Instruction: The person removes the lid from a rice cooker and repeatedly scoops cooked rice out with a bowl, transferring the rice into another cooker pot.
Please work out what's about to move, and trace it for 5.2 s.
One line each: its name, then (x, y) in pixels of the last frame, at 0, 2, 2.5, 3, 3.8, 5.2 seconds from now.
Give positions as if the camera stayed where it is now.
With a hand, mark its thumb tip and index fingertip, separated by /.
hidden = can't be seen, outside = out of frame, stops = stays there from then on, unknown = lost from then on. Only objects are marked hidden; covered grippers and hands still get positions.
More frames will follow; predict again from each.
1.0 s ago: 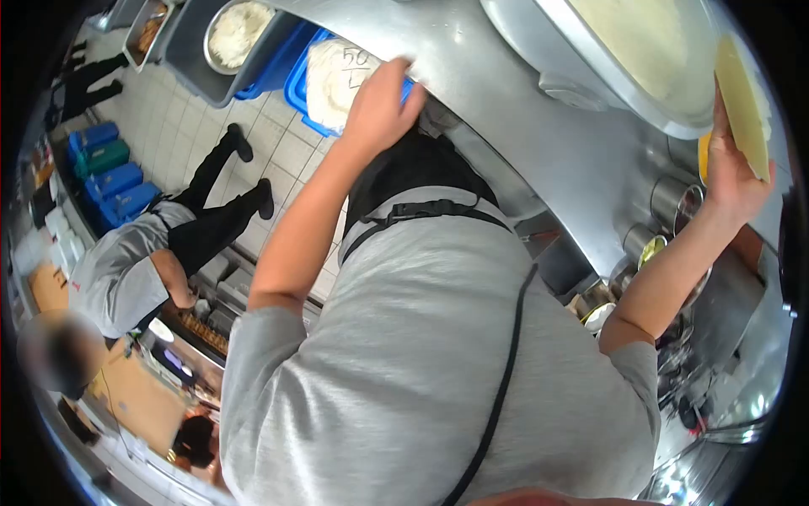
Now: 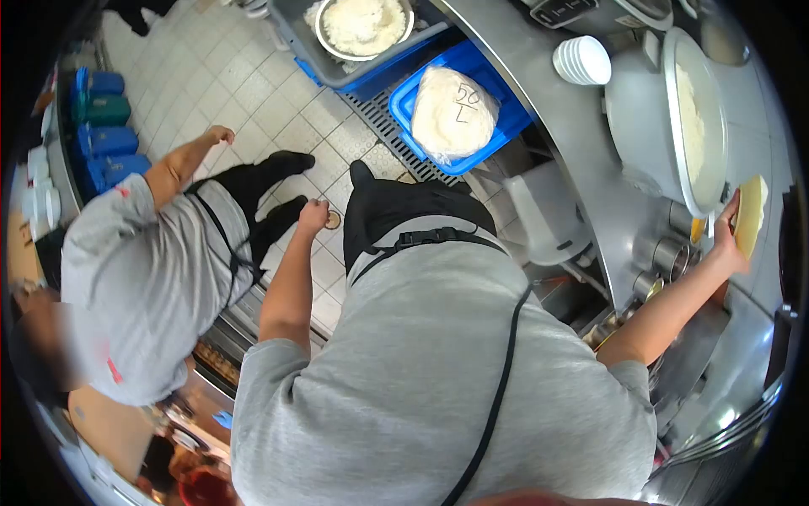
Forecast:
yellow plastic bowl: (750, 218) hidden hidden hidden (723, 136) (709, 171)
left hand: (326, 201)/(324, 209) (327, 128)/(324, 129) unknown

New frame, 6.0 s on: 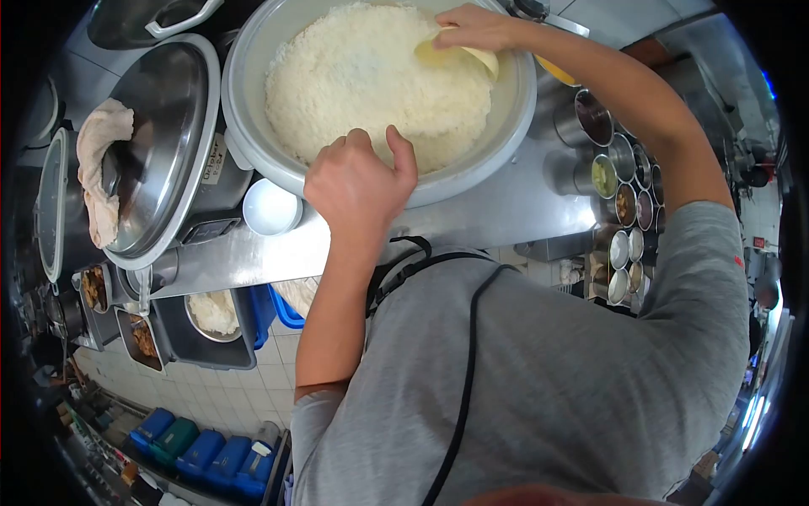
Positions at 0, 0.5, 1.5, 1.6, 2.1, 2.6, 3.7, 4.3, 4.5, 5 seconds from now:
yellow plastic bowl: (456, 52) (457, 78) (459, 32) (442, 38) (398, 10) (392, 109) (336, 134) (401, 71) (404, 58) (344, 105)
left hand: (390, 132)/(368, 168) (390, 130)/(368, 167) (382, 132)/(369, 168) (382, 134)/(370, 166) (377, 133)/(370, 165) (373, 132)/(367, 165) (275, 124)/(303, 140) (267, 129)/(299, 143) stops
right hand: (436, 44)/(456, 36) (436, 60)/(445, 64) (431, 17)/outside (419, 43)/(438, 25) (400, 34)/(409, 6) (424, 139)/(407, 104) (290, 99)/(315, 118) (395, 30)/(381, 58) (388, 17)/(379, 40) (317, 91)/(338, 95)

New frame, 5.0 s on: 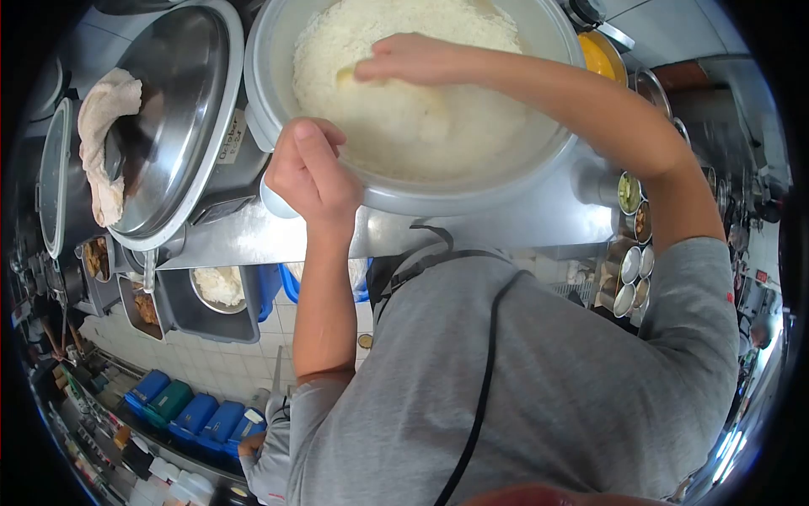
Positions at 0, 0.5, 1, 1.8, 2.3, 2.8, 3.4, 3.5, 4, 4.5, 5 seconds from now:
yellow plastic bowl: (386, 91) (431, 114) (567, 54) (583, 27) (544, 91) (360, 55) hidden (35, 178) (30, 272) (127, 427) (510, 403)
left hand: (302, 122)/(338, 136) (306, 122)/(338, 136) (330, 136)/(347, 133) (379, 327)/(388, 328) (337, 364)/(346, 365) (247, 358)/(259, 362) (182, 333)/(189, 335) (181, 332)/(188, 336) (177, 329)/(181, 335) (184, 325)/(186, 329) (309, 380)/(310, 377)
right hand: (357, 74)/(379, 78) (423, 57)/(408, 81) (626, 54)/(579, 31) (632, 59)/(573, 12) (623, 168)/(559, 87) (471, 126)/(393, 40) unknown

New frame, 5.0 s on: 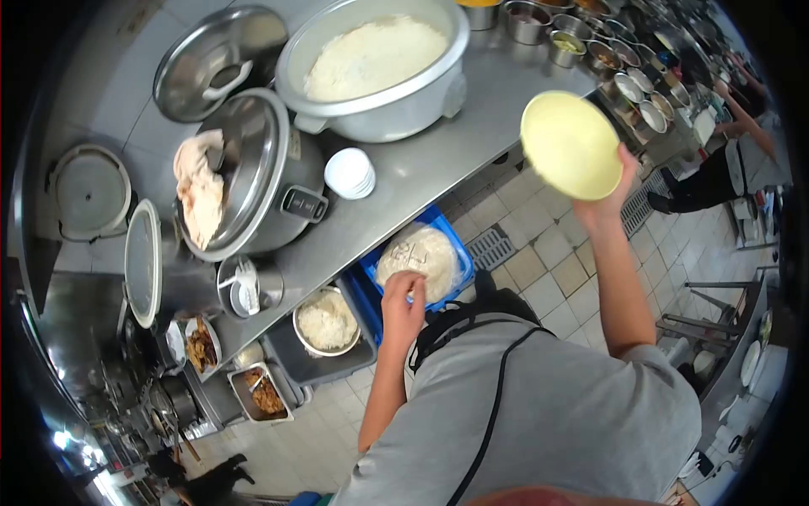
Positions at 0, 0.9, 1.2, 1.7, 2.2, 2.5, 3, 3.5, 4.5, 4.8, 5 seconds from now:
yellow plastic bowl: (571, 144) (603, 84) (522, 67) (384, 80) (322, 60) (317, 48) (342, 21) (340, 80) (332, 91) (312, 56) (331, 85)
left hand: (418, 286)/(418, 283) (543, 188)/(535, 185) (564, 121)/(543, 113) (414, 113)/(390, 101) (340, 88)/(340, 78) (333, 71)/(330, 63) (356, 57)/(347, 60) (344, 67)/(348, 72) stops
right hand: (625, 145)/(589, 124) (629, 93)/(620, 89) (556, 83)/(542, 79) (492, 55)/(483, 42) outside outside (345, 16)/(348, 17) (368, 77)/(342, 77) (357, 88)/(333, 83) (335, 65)/(323, 56) (356, 84)/(331, 80)

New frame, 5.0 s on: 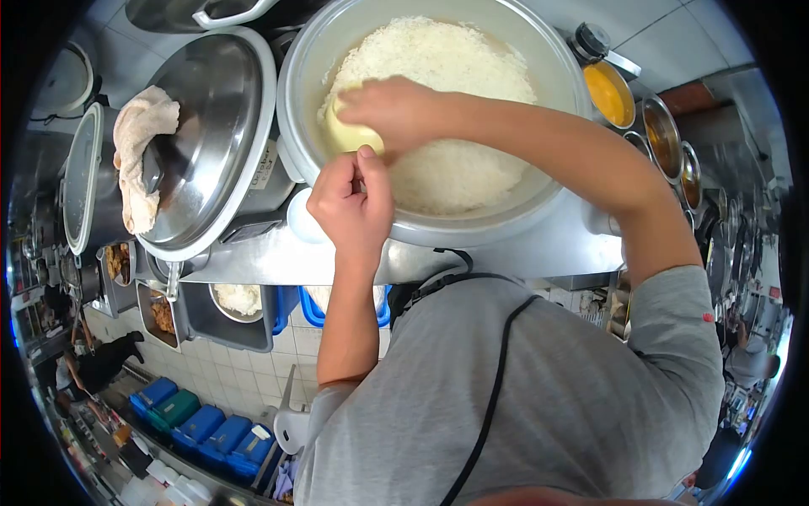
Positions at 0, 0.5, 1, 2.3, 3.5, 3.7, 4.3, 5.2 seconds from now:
yellow plastic bowl: (353, 124) (369, 46) (400, 101) (457, 114) (480, 86) (448, 88) (495, 116) (400, 175)
right hand: (385, 148)/(357, 115) (383, 80)/(374, 37) (423, 117)/(412, 83) (465, 144)/(468, 100) (461, 95)/(477, 61) (452, 121)/(454, 82) (486, 92)/(483, 99) (357, 152)/(397, 145)

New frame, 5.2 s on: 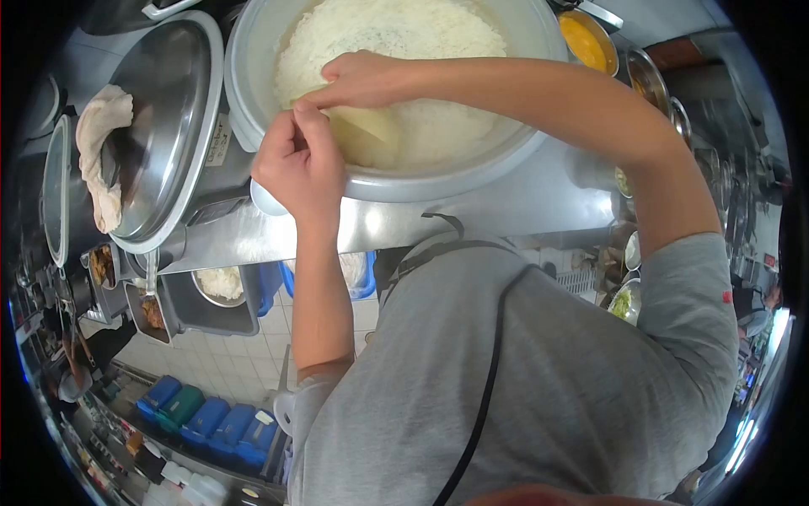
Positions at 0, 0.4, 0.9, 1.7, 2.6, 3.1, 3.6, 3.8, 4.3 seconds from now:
yellow plastic bowl: (354, 129) (347, 130) (358, 134) (361, 56) (448, 76) (547, 23) (523, 32) (494, 45) (205, 375)
left hand: (304, 102)/(317, 129) (278, 114)/(312, 127) (241, 151)/(299, 125) (248, 142)/(304, 124) (263, 139)/(309, 127) (349, 167)/(320, 130) (400, 335)/(393, 346) (424, 353)/(432, 358) (388, 393)/(391, 392)
right hand: (302, 110)/(351, 100) (318, 52)/(365, 95) (332, 115)/(345, 104) (313, 23)/(320, 35) (472, 11)/(450, 26) (609, 23)/outside (580, 40)/(512, 10) (575, 66)/(489, 19) (242, 412)/(189, 369)

